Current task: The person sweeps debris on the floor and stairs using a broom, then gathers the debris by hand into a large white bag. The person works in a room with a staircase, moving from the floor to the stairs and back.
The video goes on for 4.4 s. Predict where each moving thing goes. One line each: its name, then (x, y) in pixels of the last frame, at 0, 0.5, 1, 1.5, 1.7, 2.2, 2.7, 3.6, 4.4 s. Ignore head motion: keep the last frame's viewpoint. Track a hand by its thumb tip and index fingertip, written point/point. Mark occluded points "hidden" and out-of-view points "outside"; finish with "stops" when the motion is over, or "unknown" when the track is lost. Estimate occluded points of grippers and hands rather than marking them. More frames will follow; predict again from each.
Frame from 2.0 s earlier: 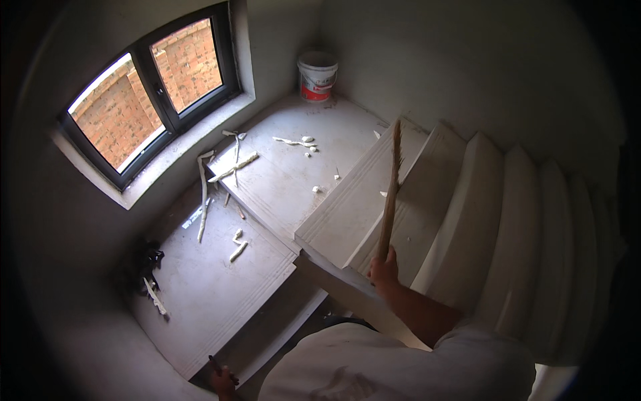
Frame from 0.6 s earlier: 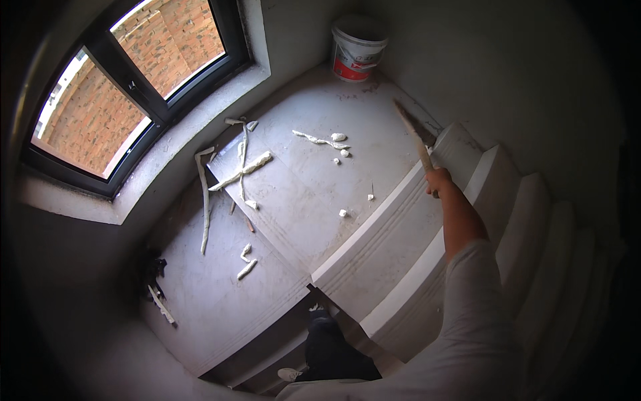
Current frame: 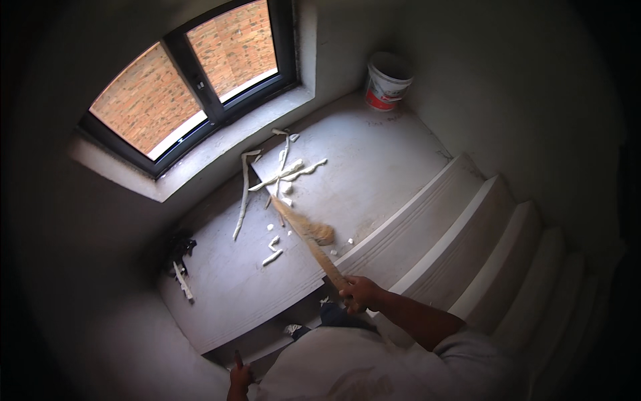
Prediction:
straw broom: (312, 244) (339, 241) (349, 158) (272, 182) (257, 209) (262, 231) (236, 205) (244, 248) (242, 308)
red and black utility knife: (238, 360) (244, 367) (243, 375) (262, 391) (257, 387) (243, 386) (263, 400) (262, 393) (261, 390)
white foam scraps: (284, 174) (284, 174) (284, 174) (266, 196) (243, 237) (219, 259) (220, 255) (207, 297) (206, 305)
long white foam strip: (244, 193) (244, 193) (244, 193) (244, 193) (228, 245) (214, 264) stops
left hand: (248, 365)/(248, 367) (253, 369)/(255, 373) (253, 376)/(255, 378) (268, 391)/(272, 392) (266, 388)/(269, 391) (251, 387)/(254, 390) outside/(267, 397) (270, 393)/(272, 395) (267, 391)/(270, 393)
right hand: (342, 292)/(340, 282) (362, 286)/(362, 283) (359, 185)/(361, 186) (282, 225)/(282, 222) (291, 253)/(289, 238) (297, 281)/(300, 265) (267, 222)/(265, 214) (296, 283)/(298, 271) (284, 338)/(287, 326)

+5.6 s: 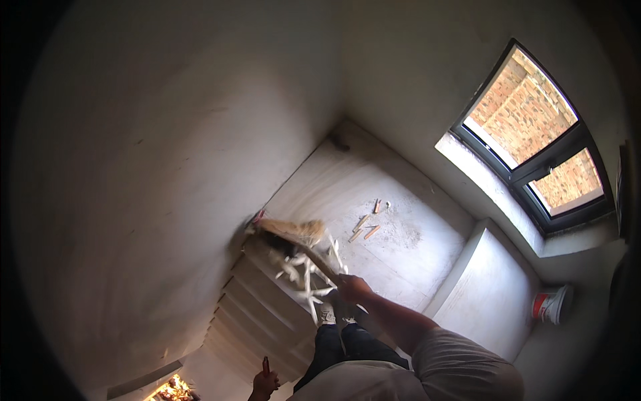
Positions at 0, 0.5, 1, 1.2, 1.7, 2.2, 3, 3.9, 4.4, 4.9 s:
straw broom: (303, 244) (369, 159) (348, 212) (413, 220) (308, 285) (401, 284) (315, 315) (312, 353) (270, 359) (268, 335)
red and black utility knife: (265, 367) (275, 388) (274, 384) (275, 377) (275, 377) (283, 387) (280, 388) outside outside outside
white foam scraps: (311, 273) (298, 297) stops
tangle of black tape scraps: (277, 244) (260, 320) stops
long white foam strip: (309, 291) (292, 357) stops
left hand: (275, 373)/(275, 377) (280, 391)/(275, 385) (283, 384)/(285, 388) (285, 382)/(285, 385) (285, 382)/(285, 385) (292, 391)/(293, 394) (290, 389)/(293, 389) outside outside outside
right hand: (344, 285)/(340, 276) (384, 191)/(383, 190) (397, 267)/(394, 258) (422, 262)/(422, 262) (363, 331)/(363, 319) (414, 331)/(415, 329) (350, 342)/(350, 327) (324, 364)/(326, 365) (300, 367)/(303, 363) (288, 331)/(284, 325)

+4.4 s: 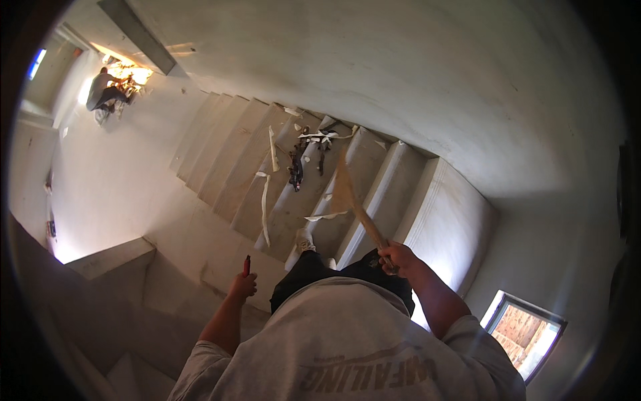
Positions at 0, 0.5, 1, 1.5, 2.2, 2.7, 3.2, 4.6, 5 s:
straw broom: (357, 206) (353, 184) (289, 235) (325, 149) (372, 150) (341, 137) (334, 132) (342, 217) (337, 252)
red and black utility knife: (246, 267) (244, 295) (291, 314) (270, 295) (198, 233) (187, 215) (186, 122) (197, 117) (191, 130)
long white foam strip: (264, 209) (264, 209) (264, 209) (273, 126) (247, 114) stops
left hand: (255, 276)/(253, 278) (256, 299)/(255, 302) (298, 314)/(299, 320) (280, 298)/(280, 302) (205, 238)/(204, 242) (193, 222)/(190, 223) (187, 130)/(185, 133) (196, 126)/(192, 129) (189, 139)/(186, 140)
right hand: (379, 251)/(379, 251) (385, 214)/(383, 205) (316, 237)/(317, 237) (361, 177)/(360, 174) (371, 168)/(369, 171) (349, 177)/(354, 171) (323, 181)/(332, 174) (276, 255)/(281, 259) (301, 266)/(293, 269)

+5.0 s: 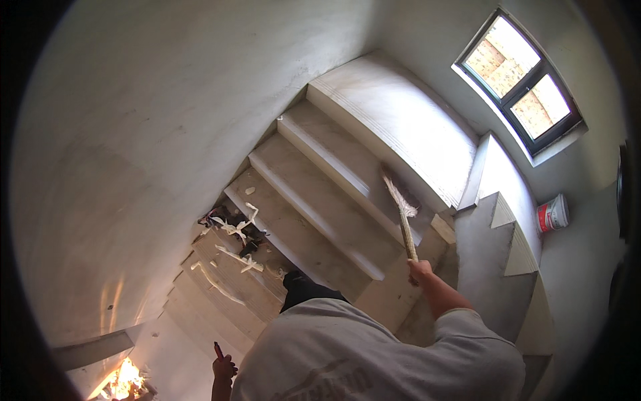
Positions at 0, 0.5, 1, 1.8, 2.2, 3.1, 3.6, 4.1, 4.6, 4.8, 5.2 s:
straw broom: (404, 216) (335, 183) (341, 159) (299, 155) (276, 169) (259, 180) (296, 172) (241, 223) (277, 205) (254, 217) (240, 217)
red and black utility knife: (218, 351) (227, 359) (243, 386) (216, 347) (212, 353) (210, 339) (202, 320) (200, 317) (216, 346) (221, 364) (223, 370)
left hand: (228, 356)/(229, 359) (238, 362)/(240, 365) (252, 386)/(252, 384) (228, 351)/(231, 355) (223, 355)/(226, 359) (221, 341)/(224, 346) (213, 323)/(215, 329) (210, 320)/(213, 326) (226, 350)/(227, 352) (229, 366)/(231, 368) (232, 372)/(235, 375)
right hand: (410, 260)/(412, 269) (350, 230)/(354, 240) (338, 187)/(338, 187) (313, 215)/(318, 205) (298, 224)/(303, 215) (312, 230)/(315, 219) (349, 219)/(351, 210) (307, 245)/(306, 238) (320, 239)/(322, 228) (303, 251)/(306, 241) (248, 236)/(251, 239)

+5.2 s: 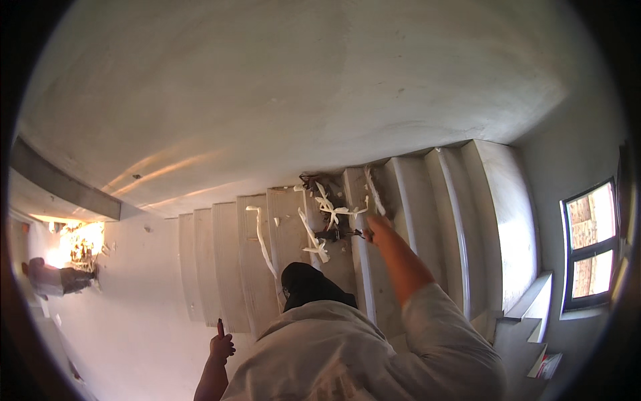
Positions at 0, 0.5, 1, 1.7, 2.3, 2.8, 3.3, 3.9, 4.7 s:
straw broom: (376, 198) (384, 210) (339, 215) (271, 233) (292, 206) (269, 225) (263, 236) (222, 237) (185, 231)
red and black utility knife: (220, 328) (222, 349) (208, 306) (234, 368) (246, 377) (249, 365) (227, 359) (210, 376) (162, 340)
white foam scraps: (330, 211) (330, 211) (318, 224) (265, 232) (216, 245) stops
tangle of black tape scraps: (327, 206) (327, 206) (324, 202) (256, 193) (206, 229) stops
long white foam strip: (262, 241) (262, 241) (262, 241) (263, 251) (247, 235) (247, 235) (241, 242) (188, 241) (188, 241)
left hand: (230, 337)/(229, 341) (233, 351)/(232, 355) (220, 312)/(222, 318) (246, 369)/(247, 373) (258, 378)/(260, 382) (258, 366)/(261, 370) (237, 359)/(239, 364) (218, 375)/(221, 377) (168, 339)/(170, 342)
right hand: (370, 220)/(368, 225) (387, 253)/(386, 255) (360, 260)/(358, 262) (302, 250)/(302, 257) (301, 220)/(300, 226) (286, 243)/(289, 249) (275, 244)/(276, 247) (235, 247)/(237, 252) (198, 238)/(199, 242)

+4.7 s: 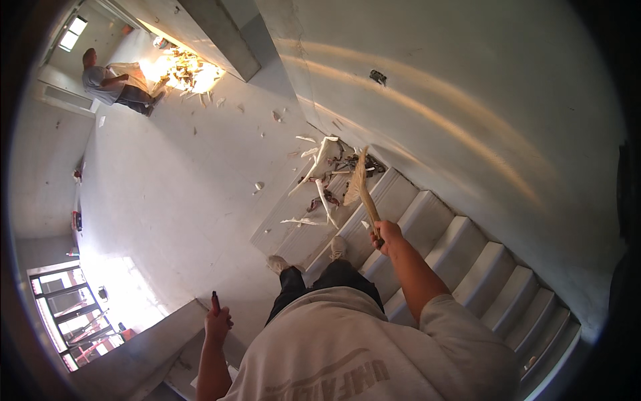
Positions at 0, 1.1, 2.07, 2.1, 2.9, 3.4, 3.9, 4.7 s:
straw broom: (365, 195) (327, 190) (359, 215) (356, 219) (247, 235) (299, 174) (293, 217) (290, 167)
red and black utility knife: (215, 303) (203, 278) (220, 247) (220, 246) (216, 301) (224, 288) (224, 283) (228, 275)
white foam scraps: (320, 185) (275, 169) (266, 173) stops
tangle of black tape scraps: (349, 170) (337, 162) (282, 137) stops
left hand: (227, 309)/(228, 312) (211, 284)/(211, 287) (226, 253)/(225, 258) (225, 252)/(224, 257) (222, 303)/(222, 308) (230, 292)/(231, 296) (229, 285)/(230, 290) (235, 278)/(236, 284)
right hand: (377, 222)/(374, 227) (333, 211)/(333, 213) (361, 258)/(362, 257) (358, 259)/(359, 259) (270, 247)/(272, 248) (317, 202)/(319, 200) (321, 230)/(325, 225) (324, 200)/(326, 193)

